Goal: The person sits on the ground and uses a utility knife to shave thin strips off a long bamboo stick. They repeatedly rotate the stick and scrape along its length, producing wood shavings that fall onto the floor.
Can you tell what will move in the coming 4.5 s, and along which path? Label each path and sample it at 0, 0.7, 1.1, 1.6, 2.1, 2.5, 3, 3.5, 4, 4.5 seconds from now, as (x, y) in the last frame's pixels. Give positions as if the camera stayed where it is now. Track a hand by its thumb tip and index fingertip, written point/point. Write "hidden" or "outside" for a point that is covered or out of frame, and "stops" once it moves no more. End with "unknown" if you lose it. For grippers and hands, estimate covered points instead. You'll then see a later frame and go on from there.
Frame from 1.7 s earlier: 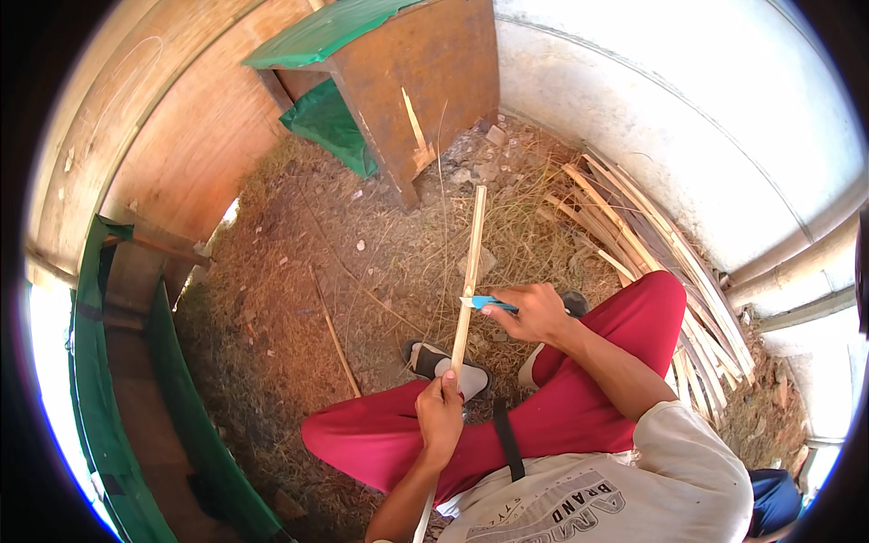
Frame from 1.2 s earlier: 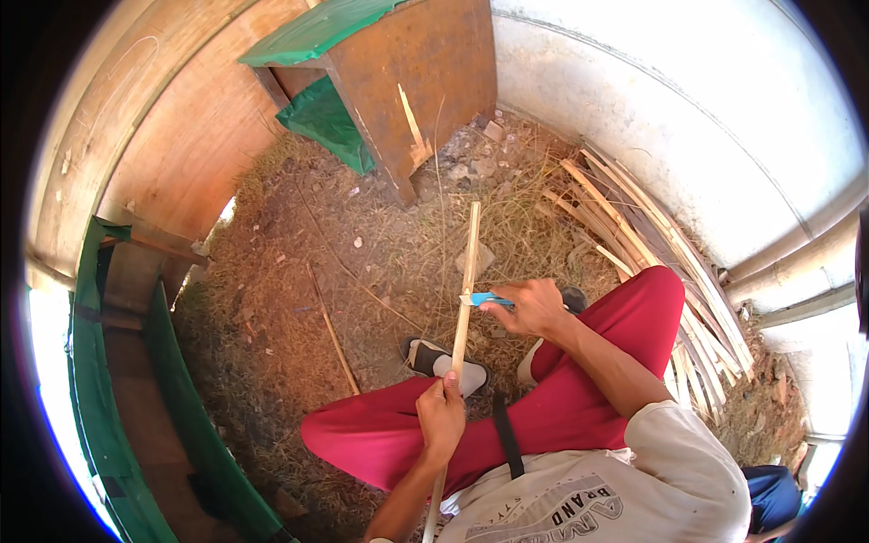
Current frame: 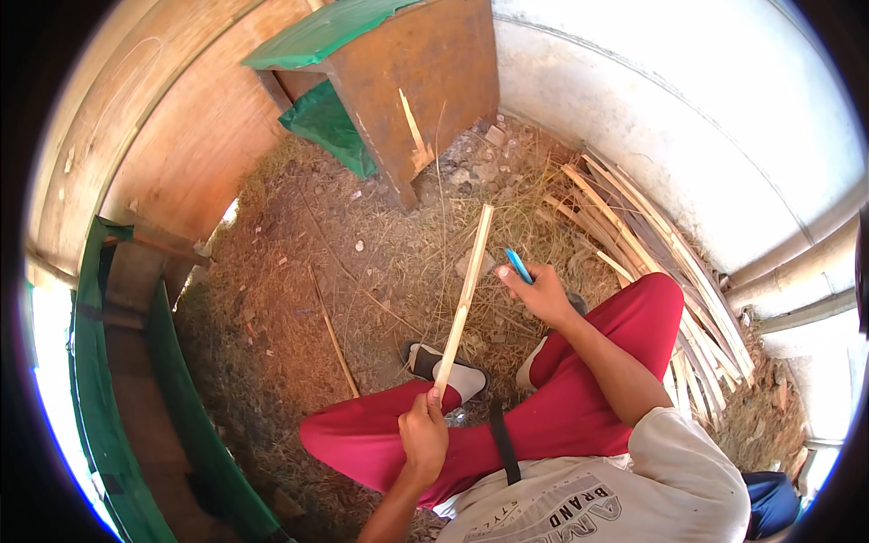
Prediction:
blue utility knife: (519, 266) (487, 303) (485, 307) (498, 293) (481, 314) (492, 297) (521, 256) (503, 273) (494, 279) (493, 280)
long bamboo strip: (448, 360) (456, 363) (457, 372) (425, 391) (445, 378) (455, 388) (469, 419) (447, 392) (448, 373) (450, 367)
left hand: (433, 390)/(433, 408) (443, 389)/(452, 413) (447, 394)/(457, 417) (412, 417)/(426, 441) (435, 404)/(444, 428) (445, 416)/(456, 441) (446, 454)/(455, 479) (433, 428)/(440, 449) (439, 421)/(432, 438) (440, 423)/(432, 436)
right hand: (503, 269)/(503, 283) (480, 308)/(486, 298) (479, 314)/(491, 302) (491, 296)/(498, 298) (475, 322)/(485, 312) (485, 304)/(494, 297) (511, 260)/(524, 264) (499, 275)/(516, 285) (493, 282)/(491, 284) (493, 283)/(492, 287)

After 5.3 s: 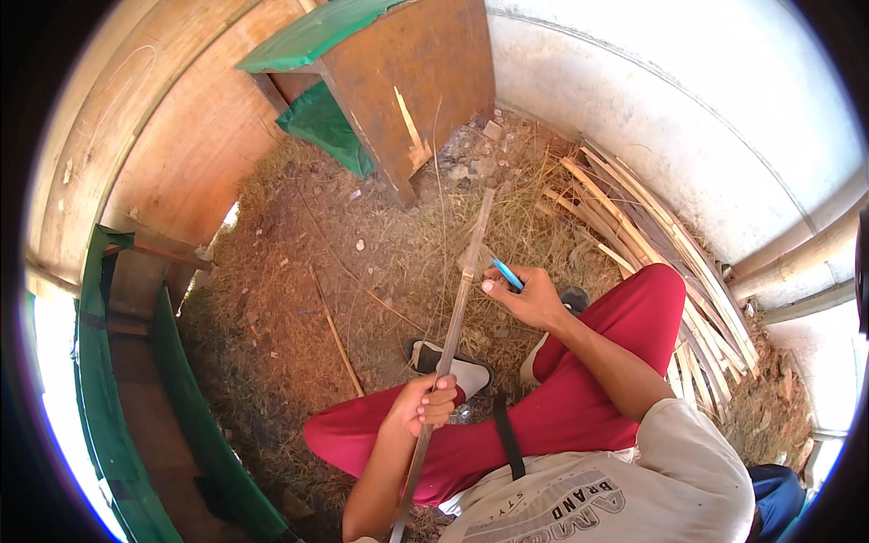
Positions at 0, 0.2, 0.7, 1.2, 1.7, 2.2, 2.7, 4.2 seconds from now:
blue utility knife: (508, 274) (499, 275) (570, 230) (603, 215) (584, 221) (595, 221) (506, 255) (491, 279)
long bamboo strip: (449, 348) (458, 338) (454, 292) (453, 269) (457, 280) (457, 283) (442, 263) (467, 310)
left hand: (445, 376)/(438, 384) (460, 352)/(456, 354) (370, 342)/(345, 310) (337, 332)/(330, 330) (335, 348)/(332, 350) (343, 361)/(333, 350) (401, 382)/(414, 389) (450, 390)/(461, 407)
right hand: (485, 284)/(492, 279) (478, 292)/(487, 299) (550, 215)/(550, 235) (591, 199)/(581, 214) (576, 205)/(567, 221) (587, 203)/(576, 215) (507, 259)/(505, 264) (488, 283)/(500, 276)

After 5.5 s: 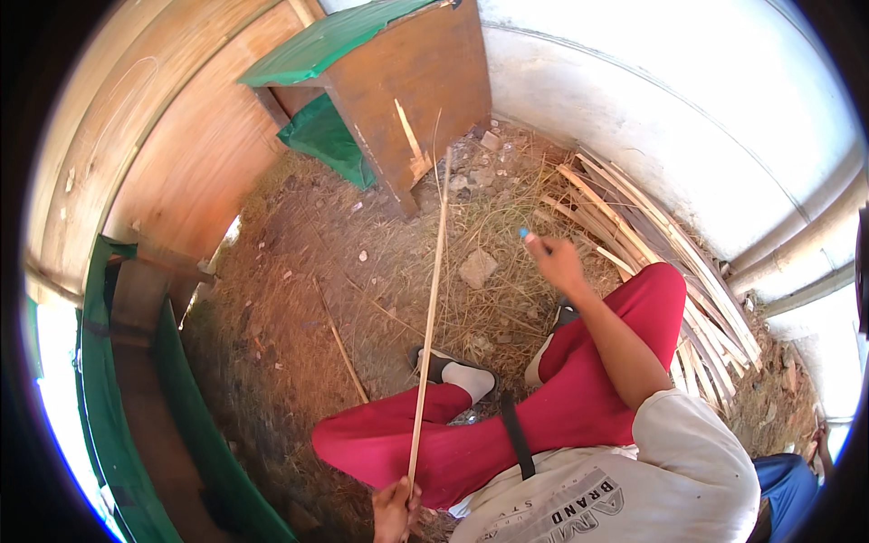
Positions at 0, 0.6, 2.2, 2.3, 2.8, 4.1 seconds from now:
blue utility knife: (528, 236) (485, 314) (525, 250) (532, 240) (536, 220) (605, 227)
long bamboo strip: (429, 333) (465, 285) (477, 361) (482, 365) (404, 320) (479, 286)
left hand: (404, 476)/(417, 491) (454, 334)/(466, 349) (413, 516)/(422, 532) (409, 521)/(418, 535) (385, 501)/(395, 510) (383, 343)/(376, 336)
right hand: (527, 240)/(534, 250) (484, 321)/(489, 313) (520, 252)/(530, 254) (527, 243)/(537, 249) (535, 226)/(534, 243) (596, 204)/(586, 208)

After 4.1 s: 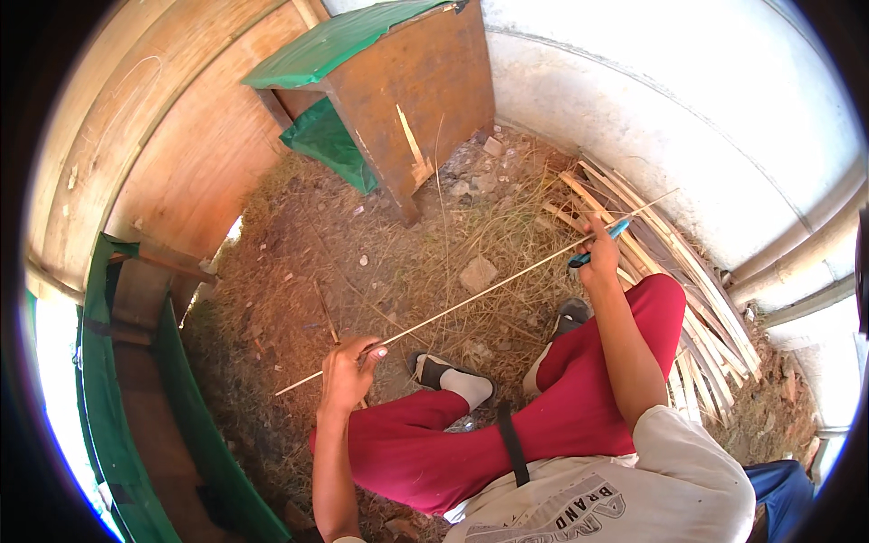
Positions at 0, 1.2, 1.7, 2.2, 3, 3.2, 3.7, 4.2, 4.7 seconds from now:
blue utility knife: (607, 238) (581, 243) hidden hidden hidden (697, 284) (755, 275) (666, 228) (495, 295)
long bamboo strip: (478, 295) (310, 310) hidden hidden (334, 338) stops
wider bamboo strip with dark marks: hidden hidden hidden hidden hidden (725, 310) (760, 281) (627, 214) (484, 297)
left hand: (381, 351)/(375, 343) (290, 467)/(283, 468) (379, 474)/(382, 476) (448, 384)/(459, 382) (431, 389)/(447, 384) (423, 392)/(441, 386) (396, 407)/(416, 398) (321, 440)/(339, 423) (382, 397)/(346, 379)
right hand: (598, 214)/(587, 218) (553, 245)/(552, 260) (684, 285)/(688, 288) (647, 330)/(650, 336) (669, 304)/(674, 303) (704, 288)/(703, 283) (757, 279)/(758, 277) (668, 230)/(663, 219) (510, 293)/(499, 289)

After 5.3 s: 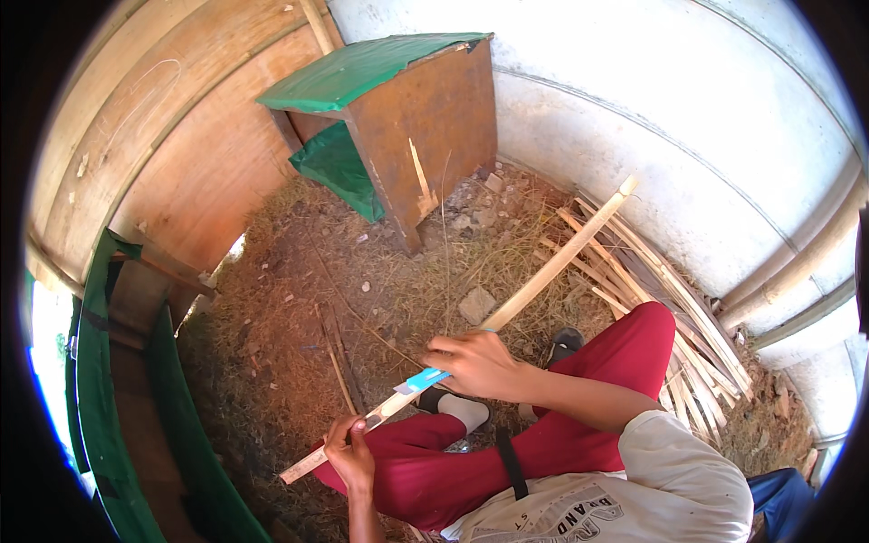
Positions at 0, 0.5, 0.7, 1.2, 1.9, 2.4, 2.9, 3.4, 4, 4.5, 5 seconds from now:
blue utility knife: (428, 379) (543, 279) (542, 278) (551, 272) (554, 272) (560, 269) (562, 270) (548, 278) (517, 295) (525, 295) (502, 299)
wider bamboo strip with dark marks: (472, 339) (459, 318) (468, 321) (473, 317) (468, 317) (472, 314) (479, 310) (479, 321) (476, 339) (477, 338) (476, 345)
left hand: (360, 421)/(359, 419) (360, 411)/(361, 410) (365, 402)/(369, 398) (373, 390)/(378, 383) (376, 382)/(365, 367) (397, 378)/(377, 365) (405, 368)/(382, 368) (420, 388)/(398, 371) (458, 422)/(462, 431) (458, 417)/(468, 428) (452, 406)/(470, 416)
right hand: (437, 376)/(434, 363) (520, 272)/(514, 287) (521, 271)/(518, 288) (526, 274)/(517, 277) (531, 268)/(520, 268) (538, 264)/(527, 264) (539, 265)/(534, 265) (524, 276)/(514, 276) (500, 301)/(497, 295) (502, 297)/(498, 302) (500, 305)/(500, 298)

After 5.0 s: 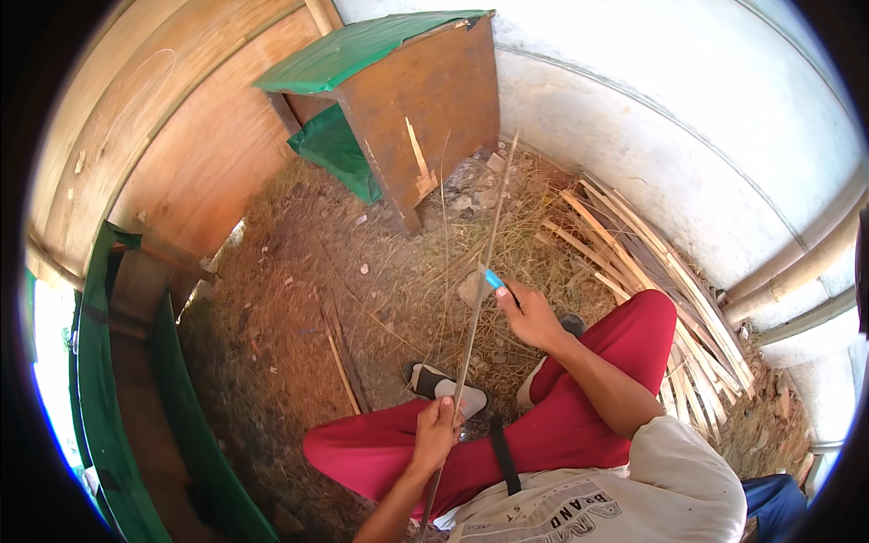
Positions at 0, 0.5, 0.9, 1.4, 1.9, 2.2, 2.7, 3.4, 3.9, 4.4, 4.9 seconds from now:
blue utility knife: (498, 285) (478, 330) (474, 338) (479, 312) (512, 271) (526, 262) (531, 259) (478, 339) (484, 324) (501, 284) (513, 277)
wider bamboo strip with dark marks: (471, 333) (452, 318) (455, 326) (458, 341) (474, 365) (469, 376) (450, 390) (457, 331) (465, 345) (467, 368) (468, 398)
left hand: (446, 395)/(464, 405) (437, 359)/(456, 368) (440, 369)/(458, 383) (437, 398)/(455, 414) (428, 479)/(444, 491) (427, 524)/(412, 528) (402, 524)/(404, 532) (443, 402)/(460, 413) (451, 420)/(458, 436) (427, 490)/(432, 502) (419, 525)/(420, 532)
right hand: (496, 291)/(497, 284) (476, 340)/(481, 326) (471, 346)/(478, 329) (478, 325)/(487, 317) (509, 275)/(519, 274) (524, 264)/(531, 265) (528, 262)/(537, 272) (474, 349)/(478, 334) (482, 332)/(495, 325) (497, 289)/(506, 286) (509, 280)/(517, 279)

